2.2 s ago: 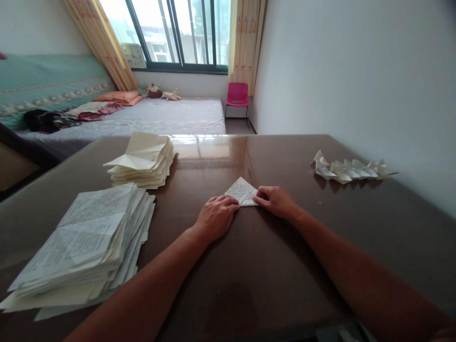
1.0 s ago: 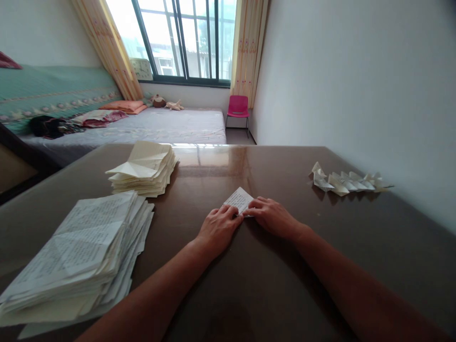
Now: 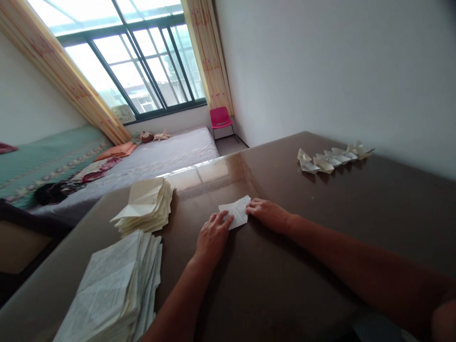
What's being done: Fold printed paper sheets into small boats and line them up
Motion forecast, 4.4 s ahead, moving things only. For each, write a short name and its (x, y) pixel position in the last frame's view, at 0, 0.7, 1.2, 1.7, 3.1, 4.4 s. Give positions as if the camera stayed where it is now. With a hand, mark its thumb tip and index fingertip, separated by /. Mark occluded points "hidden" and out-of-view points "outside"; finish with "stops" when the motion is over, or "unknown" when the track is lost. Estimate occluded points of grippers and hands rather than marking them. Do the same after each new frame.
left hand: (226, 227)/(234, 217) (236, 223)/(239, 223) (233, 217)/(233, 214) (234, 217)/(233, 217) (236, 218)/(236, 220) (233, 232)/(235, 224)
right hand: (251, 215)/(248, 217) (251, 224)/(246, 223) (244, 218)/(248, 219) (244, 218)/(247, 217) (256, 225)/(241, 225) (250, 225)/(250, 225)

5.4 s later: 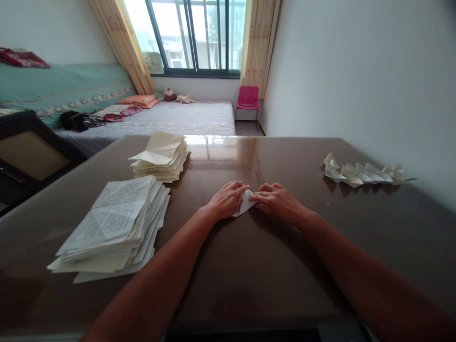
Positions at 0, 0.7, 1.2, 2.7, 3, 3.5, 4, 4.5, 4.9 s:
left hand: (241, 198)/(250, 188) (234, 205)/(243, 201) (241, 216)/(243, 203) (242, 206)/(248, 200) (240, 197)/(245, 191) (242, 199)/(248, 192) (246, 202)/(248, 193) (244, 207)/(243, 205) (238, 215)/(241, 212)
right hand: (257, 206)/(251, 202) (256, 198)/(255, 199) (256, 205)/(248, 204) (260, 211)/(251, 202) (260, 210)/(252, 203) (260, 210)/(251, 202) (258, 210)/(250, 201) (258, 212)/(247, 199) (266, 217)/(254, 209)

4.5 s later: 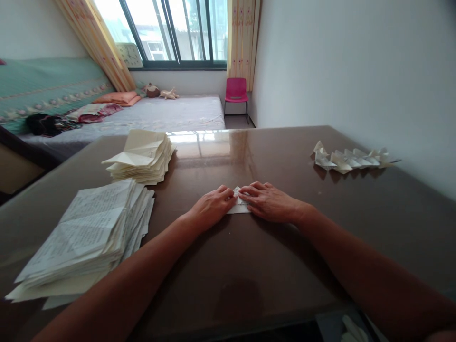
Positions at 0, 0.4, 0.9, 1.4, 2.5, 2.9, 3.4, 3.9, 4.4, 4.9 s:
left hand: (234, 204)/(235, 202) (229, 213)/(232, 209) (232, 212)/(235, 209) (230, 199)/(228, 203) (234, 205)/(243, 198) (234, 210)/(247, 204) (231, 211)/(243, 205) (221, 209)/(227, 207) (243, 212)/(252, 208) (243, 213)/(249, 207)
right hand: (250, 207)/(237, 195) (257, 212)/(245, 205) (253, 204)/(255, 205) (252, 197)/(251, 199) (254, 197)/(255, 197) (253, 195)/(253, 195) (255, 206)/(256, 208) (264, 205)/(266, 210) (255, 200)/(259, 199) (256, 204)/(262, 201)

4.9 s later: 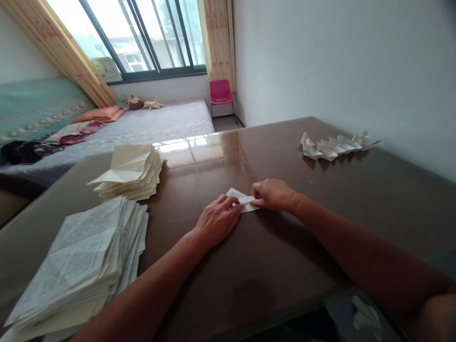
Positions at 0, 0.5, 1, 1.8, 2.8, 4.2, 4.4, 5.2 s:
folded printed paper sheet: (240, 201) (240, 201) (236, 207) (235, 216) (231, 219) (246, 210) (246, 211) (243, 215)
left hand: (240, 214)/(245, 208) (236, 209)/(240, 203) (235, 209)/(230, 212) (235, 201)/(234, 200) (235, 199)/(234, 201) (235, 212)/(240, 213) (236, 212)/(241, 214) (229, 200)/(232, 198)
right hand: (252, 203)/(257, 199) (254, 202)/(258, 200) (244, 196)/(247, 196) (243, 196)/(242, 192) (239, 201)/(241, 203) (248, 194)/(250, 194) (245, 207)/(246, 197) (242, 200)/(245, 200)

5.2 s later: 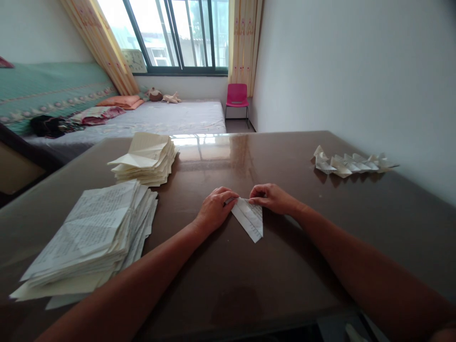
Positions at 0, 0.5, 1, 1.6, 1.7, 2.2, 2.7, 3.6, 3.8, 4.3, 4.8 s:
folded printed paper sheet: (249, 217) (250, 216) (253, 219) (256, 220) (253, 217) (247, 200) (247, 203) (244, 198) stops
left hand: (236, 200)/(240, 199) (234, 199)/(235, 202) (238, 201)/(238, 204) (239, 200)/(239, 201) (238, 198)/(238, 194) (242, 205)/(237, 186) (240, 207)/(235, 193) (229, 207)/(231, 208) (233, 208)/(231, 211) (231, 200)/(225, 207) (232, 200)/(225, 206)
right hand: (250, 202)/(252, 203) (246, 199)/(244, 197) (244, 200)/(242, 204) (245, 203)/(246, 204) (248, 199)/(248, 201) (253, 185)/(254, 189) (255, 193)/(257, 195) (266, 199)/(257, 197) (261, 203)/(255, 202) (256, 193)/(255, 195) (254, 192)/(256, 193)

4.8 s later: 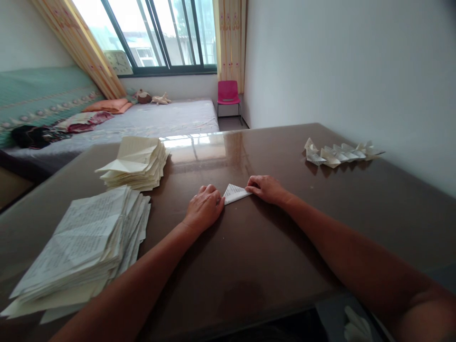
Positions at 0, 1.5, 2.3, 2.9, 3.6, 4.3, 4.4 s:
folded printed paper sheet: (234, 194) (235, 193) (234, 196) (229, 209) (226, 212) (240, 187) (240, 189)
left hand: (225, 198)/(219, 205) (224, 210)/(230, 205) (233, 200)/(234, 188) (234, 198)/(230, 197) (236, 199)/(237, 199) (230, 195)/(236, 191) (236, 203)/(241, 198)
right hand: (248, 189)/(249, 189) (254, 198)/(256, 200) (246, 194)/(245, 193) (243, 196)/(241, 193) (241, 199)/(240, 200) (252, 191)/(257, 197) (253, 195)/(258, 203)

